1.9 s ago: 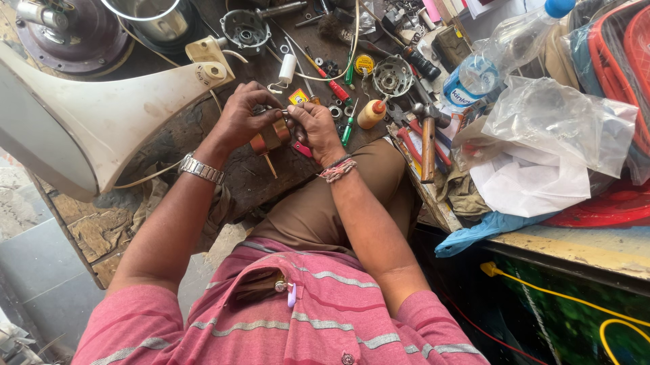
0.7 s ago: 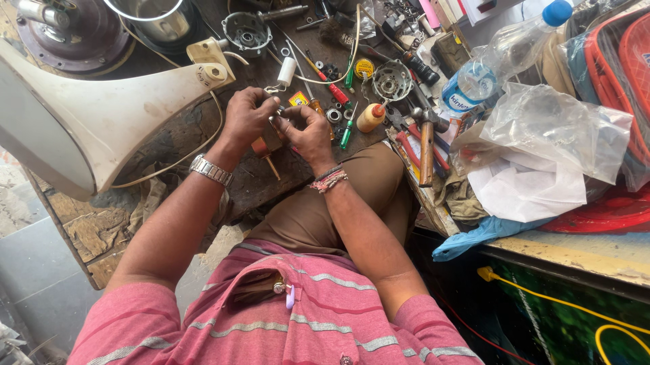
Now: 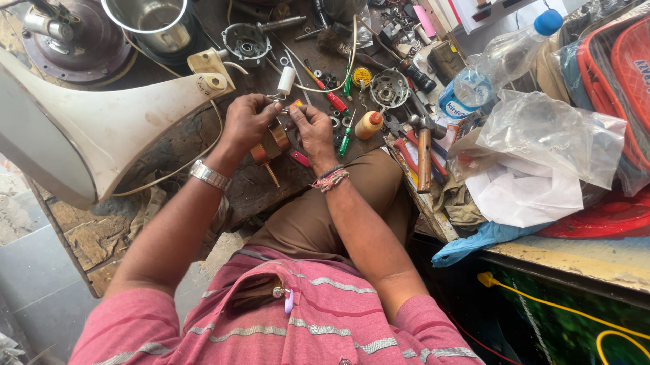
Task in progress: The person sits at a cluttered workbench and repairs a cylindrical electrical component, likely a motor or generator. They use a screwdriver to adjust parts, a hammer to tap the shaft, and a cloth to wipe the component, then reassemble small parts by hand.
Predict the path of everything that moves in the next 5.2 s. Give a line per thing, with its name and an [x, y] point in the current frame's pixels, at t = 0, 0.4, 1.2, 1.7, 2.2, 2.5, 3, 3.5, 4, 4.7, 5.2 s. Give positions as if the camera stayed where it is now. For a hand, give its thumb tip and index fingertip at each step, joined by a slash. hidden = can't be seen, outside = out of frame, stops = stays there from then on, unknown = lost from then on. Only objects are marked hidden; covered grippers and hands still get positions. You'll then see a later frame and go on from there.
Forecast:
copper-wound motor stator: [270, 145] [271, 145] [271, 143] [274, 147] [275, 150] [276, 152] stops
left hand: [278, 105]/[274, 110] [280, 105]/[274, 108] [275, 99]/[278, 111] [271, 103]/[278, 113] [275, 106]/[280, 117] [278, 108]/[282, 119] [284, 113]/[286, 122] [286, 116]/[289, 122] [284, 113]/[285, 123] [289, 118]/[282, 123] [286, 126]/[273, 127]
right hand: [293, 108]/[287, 113] [290, 108]/[286, 118] [280, 113]/[283, 112] [280, 117]/[281, 111] [283, 122]/[283, 118] [287, 122]/[286, 118] [293, 118]/[290, 120] [290, 125]/[290, 123] [292, 129]/[289, 123] [294, 129]/[291, 124] [288, 128]/[285, 125]

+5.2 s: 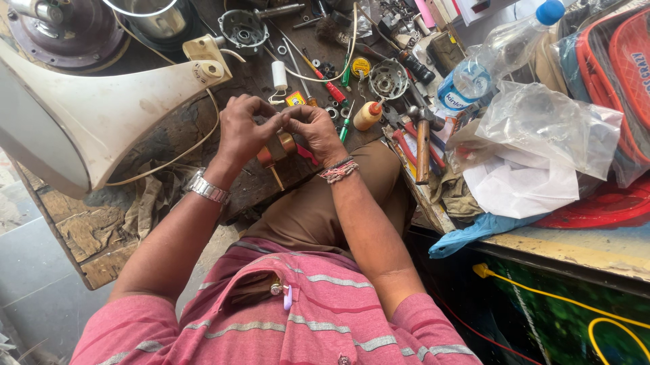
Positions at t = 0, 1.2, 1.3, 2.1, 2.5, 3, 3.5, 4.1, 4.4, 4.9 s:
left hand: [283, 118]/[269, 119] [271, 102]/[272, 112] [271, 102]/[270, 111] [273, 106]/[271, 110] [272, 109]/[270, 115] [272, 115]/[274, 113] [275, 114]/[276, 110] [273, 103]/[276, 109] [275, 110]/[276, 110] [279, 168]/[260, 109]
right hand: [285, 120]/[282, 117] [287, 113]/[281, 115] [286, 116]/[279, 116] [280, 121]/[277, 117] [284, 114]/[276, 112] [274, 123]/[278, 124] [278, 120]/[275, 121] [279, 119]/[280, 120] [287, 121]/[282, 121] [318, 133]/[317, 128]

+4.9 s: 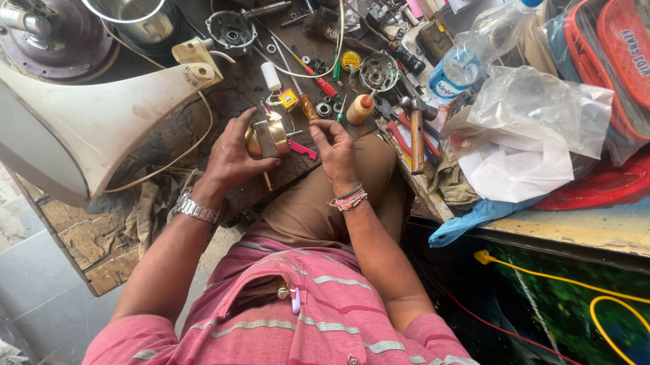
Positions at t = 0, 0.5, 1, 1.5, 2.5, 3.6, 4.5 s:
copper-wound motor stator: [266, 139] [260, 124] [256, 127] [261, 126] [266, 126] [267, 131] [258, 122]
small pink cutter: [303, 150] [295, 148] [303, 139] [305, 124] [278, 116] hidden [290, 154]
left hand: [276, 167]/[253, 109] [274, 150]/[257, 97] [271, 149]/[267, 114] [274, 150]/[279, 129] [277, 152]/[283, 132] [280, 152]/[264, 109] [273, 136]/[260, 104]
right hand: [313, 130]/[312, 124] [301, 151]/[299, 141] [304, 144]/[306, 133] [306, 126]/[307, 113] [282, 118]/[281, 109] [282, 130]/[279, 117] [293, 154]/[296, 144]

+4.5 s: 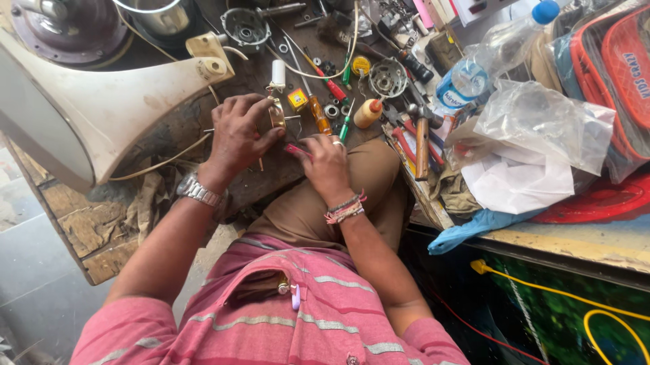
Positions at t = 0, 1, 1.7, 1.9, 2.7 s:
copper-wound motor stator: [266, 118] [266, 121] [266, 131] stops
left hand: [280, 132]/[269, 99] [274, 116]/[265, 76] [275, 118]/[267, 99] [275, 114]/[266, 97] [278, 99]/[277, 97]
right hand: [298, 151]/[302, 142] [282, 115]/[277, 101] [280, 105]/[277, 106] [277, 103]/[272, 103] [278, 108]/[278, 123]

